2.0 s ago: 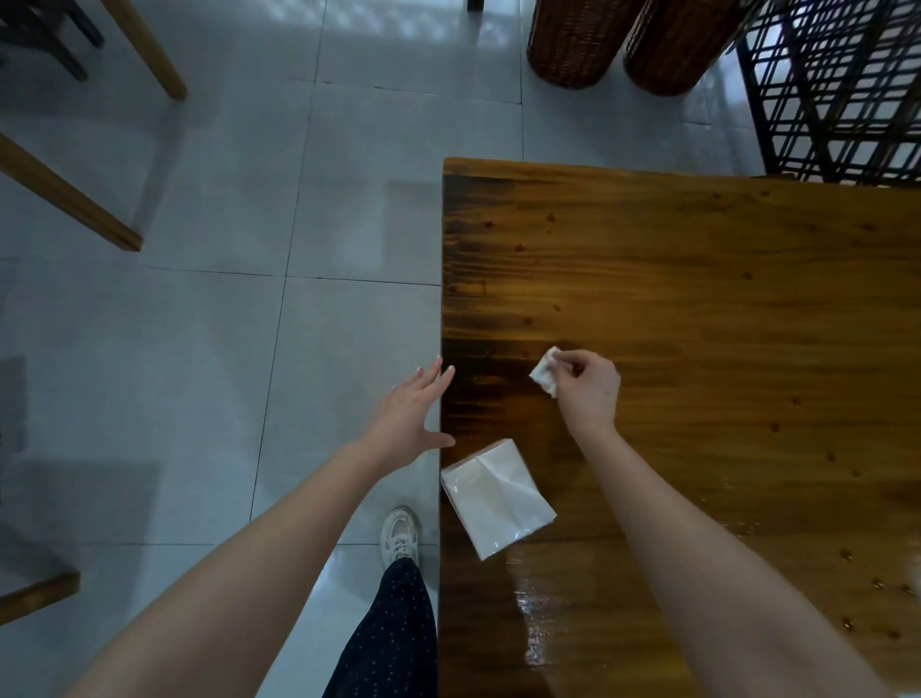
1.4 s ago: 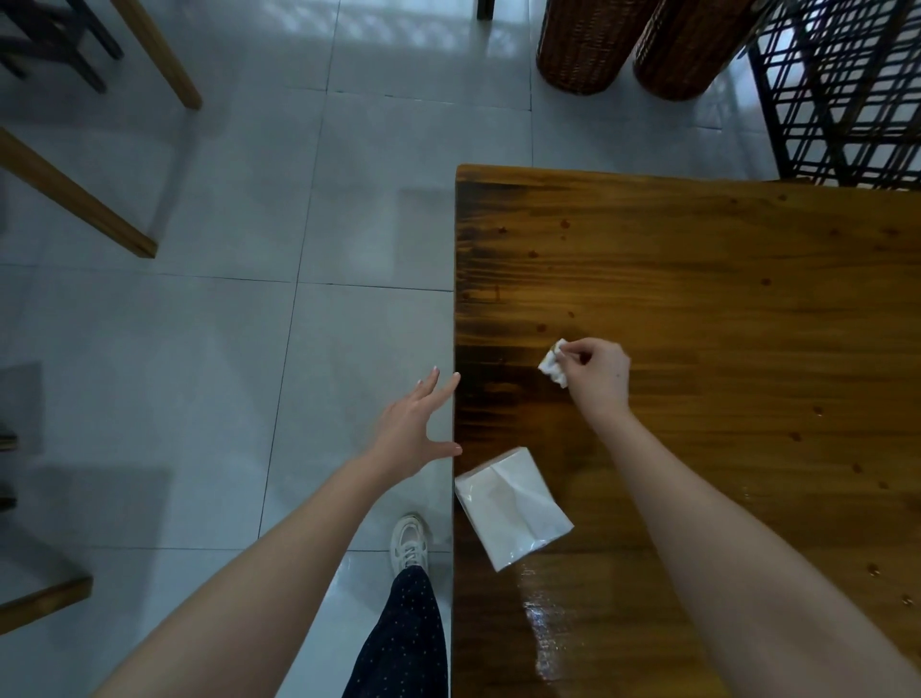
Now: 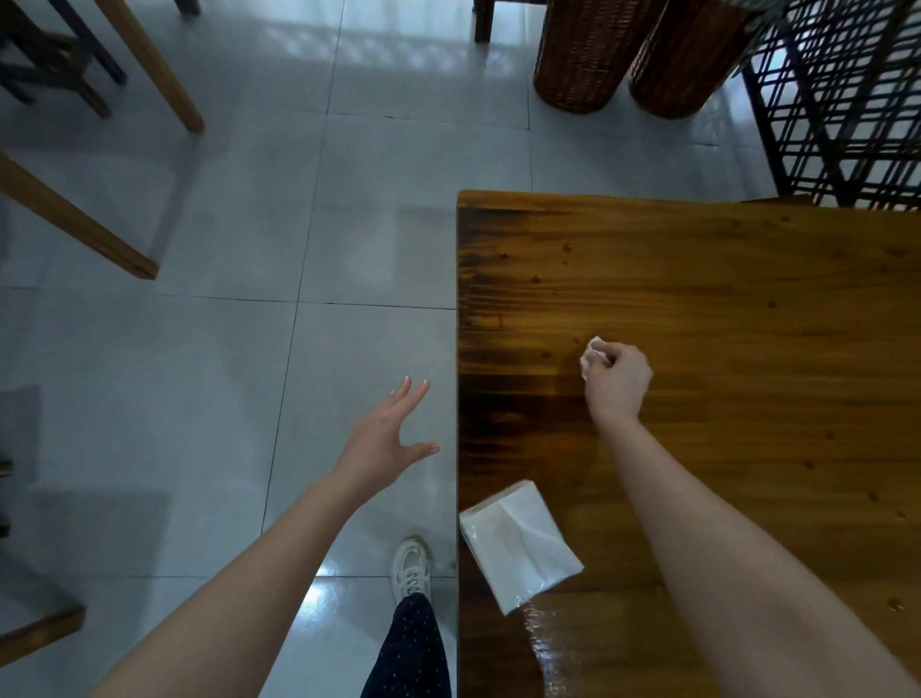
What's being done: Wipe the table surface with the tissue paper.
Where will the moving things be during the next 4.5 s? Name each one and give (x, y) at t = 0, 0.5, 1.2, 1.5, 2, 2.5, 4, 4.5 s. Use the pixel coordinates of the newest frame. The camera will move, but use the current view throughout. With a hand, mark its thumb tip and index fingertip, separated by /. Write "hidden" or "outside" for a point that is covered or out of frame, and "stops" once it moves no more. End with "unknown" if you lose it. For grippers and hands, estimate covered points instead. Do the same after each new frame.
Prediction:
crumpled tissue paper: (593, 357) (603, 339) (505, 316) (465, 320) (496, 317) (543, 278) (587, 248) (519, 246)
left hand: (438, 444)/(423, 374) (466, 417)/(452, 352) (464, 416)/(432, 356) (428, 403)/(401, 350) (434, 400)/(410, 348) (478, 375)/(438, 322) (488, 345)/(472, 275) (489, 345)/(473, 275)
right hand: (597, 353)/(600, 343) (609, 336)/(608, 327) (508, 313)/(505, 303) (463, 322)/(450, 321) (499, 319)/(492, 310) (545, 280)/(545, 268) (589, 244)/(590, 237) (521, 244)/(521, 233)

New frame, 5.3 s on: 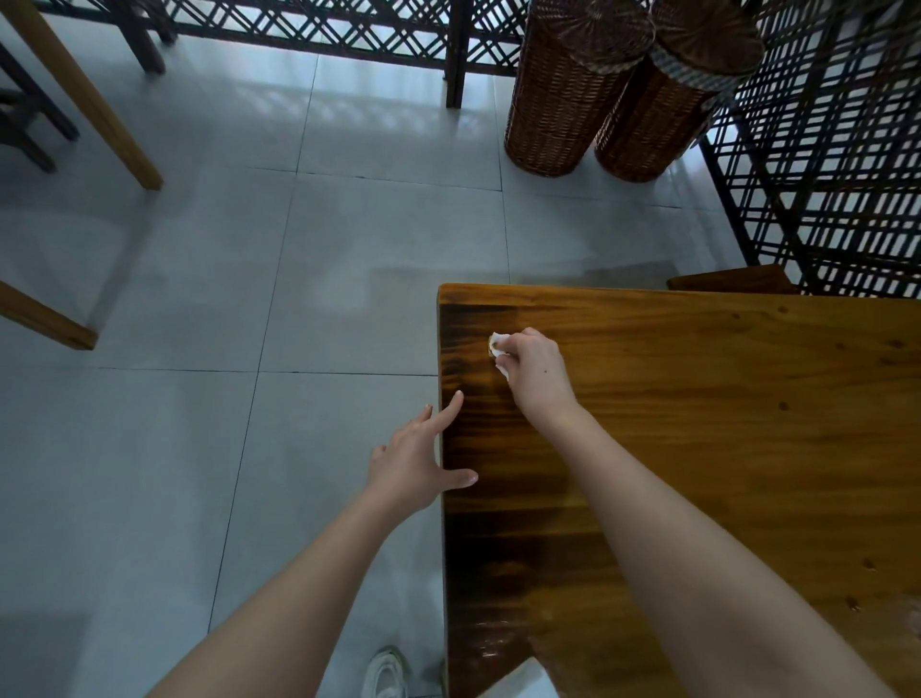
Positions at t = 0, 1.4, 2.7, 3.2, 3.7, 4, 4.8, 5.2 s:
crumpled tissue paper: (499, 350) (661, 523) outside outside outside outside outside outside
left hand: (478, 472)/(457, 385) (490, 512)/(469, 441) outside outside outside outside outside outside
right hand: (501, 349)/(498, 338) (660, 520)/(661, 511) outside outside outside outside outside outside

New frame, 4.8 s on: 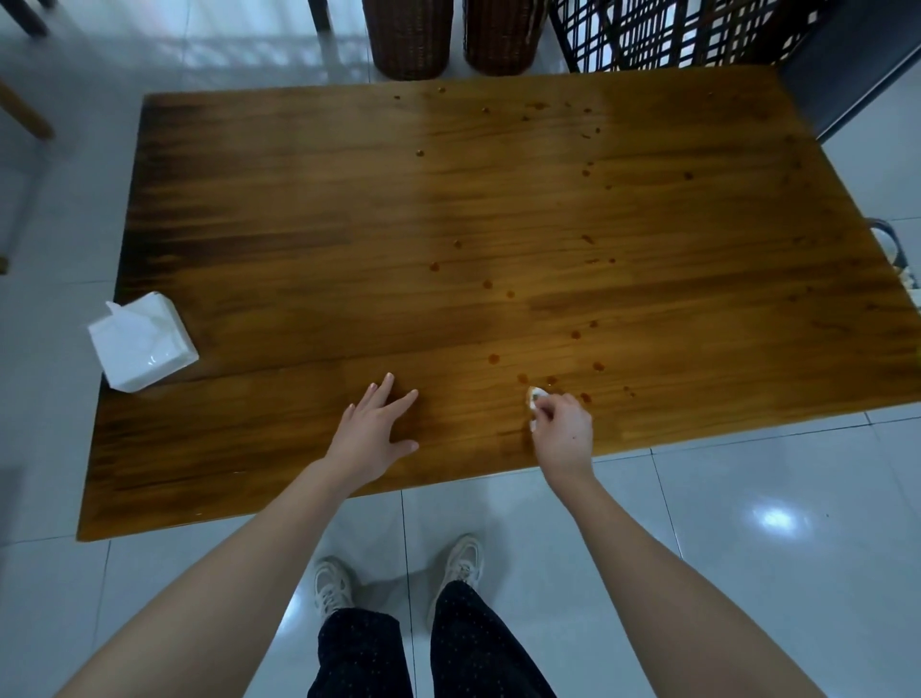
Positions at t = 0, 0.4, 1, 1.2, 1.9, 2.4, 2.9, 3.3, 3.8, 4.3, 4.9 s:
crumpled tissue paper: (537, 402) (612, 398) (655, 387) (610, 383) (627, 366) (531, 370) (479, 361) (495, 338) (483, 337) (541, 356) (538, 341)
left hand: (416, 441)/(414, 383) (420, 436)/(414, 382) (438, 415)/(431, 357) (442, 407)/(436, 346) (426, 391)/(421, 326) (428, 384)/(429, 315) (425, 386)/(425, 318) (412, 389)/(426, 321) (399, 393)/(425, 325) (412, 375)/(425, 320) (427, 369)/(424, 318)
right hand: (543, 409)/(535, 405) (615, 404)/(610, 400) (660, 392)/(657, 388) (613, 391)/(611, 385) (629, 371)/(628, 367) (536, 374)/(522, 374) (482, 363)/(473, 364) (499, 343)/(491, 343) (487, 335)/(481, 333) (544, 357)/(538, 355) (542, 347)/(531, 346)

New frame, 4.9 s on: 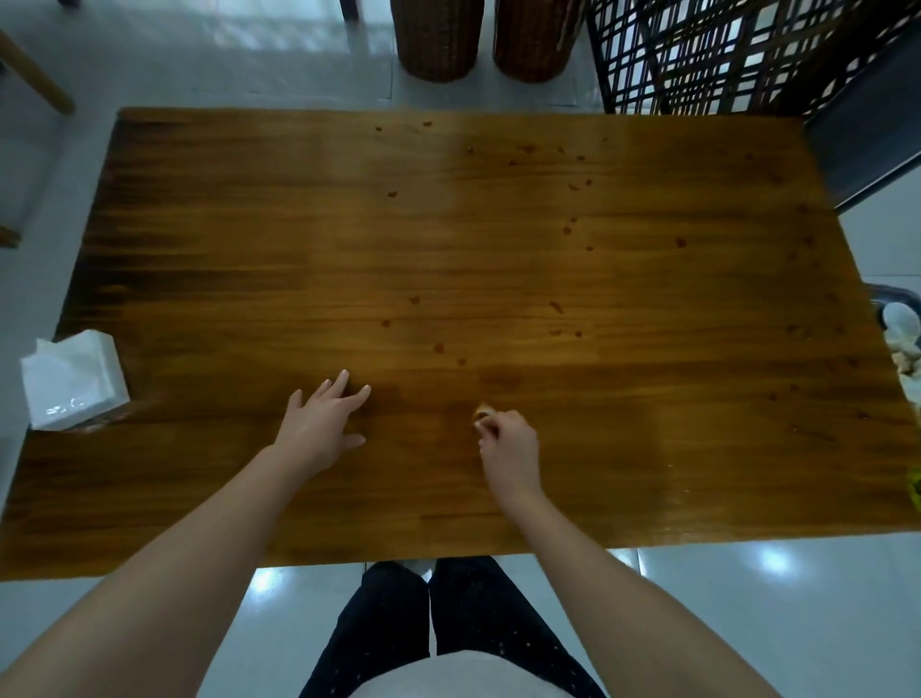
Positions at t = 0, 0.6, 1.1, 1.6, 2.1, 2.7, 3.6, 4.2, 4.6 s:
crumpled tissue paper: (484, 417) (505, 394) (452, 342) (422, 376) (424, 289) (391, 314) (423, 282) (391, 273) (394, 209)
left hand: (361, 436)/(368, 379) (348, 413)/(347, 349) (349, 384)/(349, 320) (349, 361)/(342, 293) (342, 339)/(336, 270) (293, 350)/(329, 276) (294, 350)/(325, 272) (323, 276)/(329, 212) (329, 249)/(335, 185)
right hand: (485, 425)/(477, 421) (507, 399)/(500, 397) (457, 340)/(452, 339) (426, 382)/(418, 377) (430, 284)/(428, 285) (396, 315)/(388, 315) (427, 281)/(422, 279) (397, 269)/(390, 271) (402, 205)/(396, 205)

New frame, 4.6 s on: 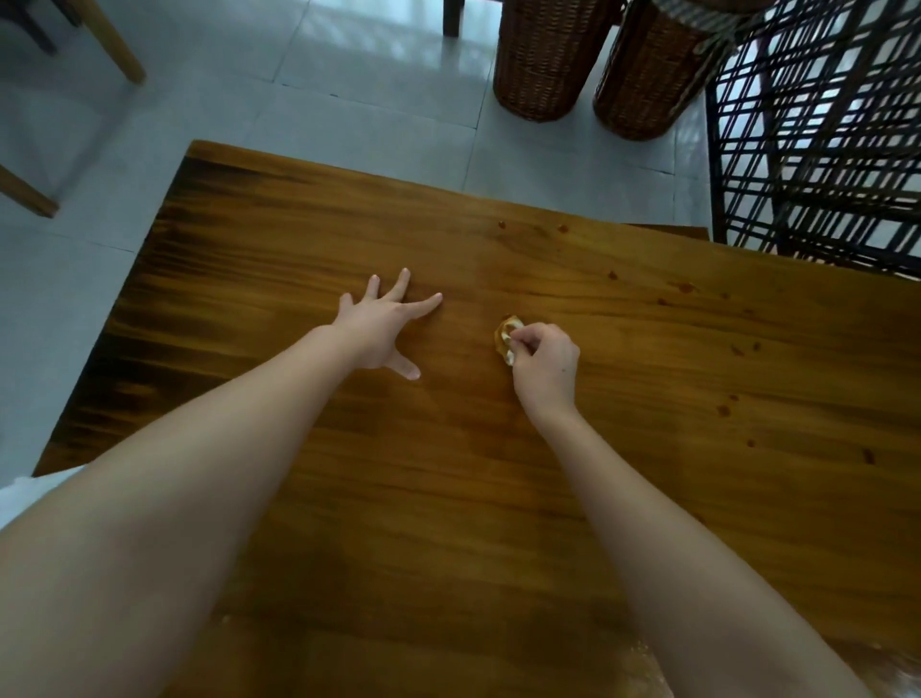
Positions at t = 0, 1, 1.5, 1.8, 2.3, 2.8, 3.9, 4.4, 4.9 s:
crumpled tissue paper: (508, 338) (495, 226) (513, 225) (501, 232) (556, 231) (548, 229) (562, 238) (602, 276) (565, 330)
left hand: (416, 373)/(438, 289) (416, 376)/(439, 289) (418, 377)/(439, 289) (417, 376)/(439, 288) (438, 368)/(457, 278) (450, 380)/(471, 293) (448, 380)/(470, 294) (445, 379)/(468, 294) (452, 375)/(481, 304)
right hand: (520, 337)/(511, 332) (507, 220)/(498, 218) (521, 222)/(513, 218) (517, 228)/(507, 224) (559, 230)/(556, 220) (558, 229)/(549, 222) (577, 239)/(569, 228) (622, 277)/(619, 267) (587, 342)/(577, 335)

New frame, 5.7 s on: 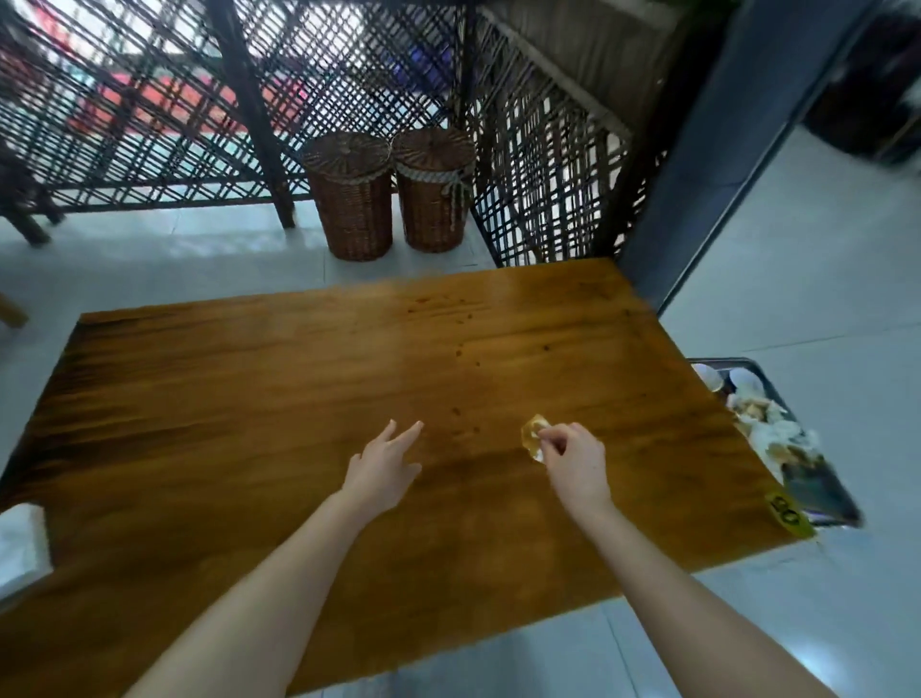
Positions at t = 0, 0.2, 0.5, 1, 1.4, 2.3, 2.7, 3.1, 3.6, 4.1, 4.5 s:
crumpled tissue paper: (535, 438) (596, 448) (664, 471) (756, 479) (811, 476) (795, 471) (795, 471) (795, 471) hidden hidden hidden
left hand: (419, 463)/(421, 419) (497, 484)/(498, 434) (580, 492)/(578, 445) (699, 437)/(698, 408) (774, 423)/(774, 401) (805, 408)/(785, 383) (750, 441)/(725, 411) (639, 562)/(604, 522) outside outside outside
right hand: (543, 439)/(538, 430) (631, 463)/(625, 456) (731, 492)/(723, 481) (831, 481)/(818, 473) (896, 465)/(881, 461) (889, 424)/(870, 419) (827, 419)/(806, 415) (733, 476)/(712, 462) (555, 593)/(523, 561) (342, 595)/(314, 570) (191, 592)/(165, 568)

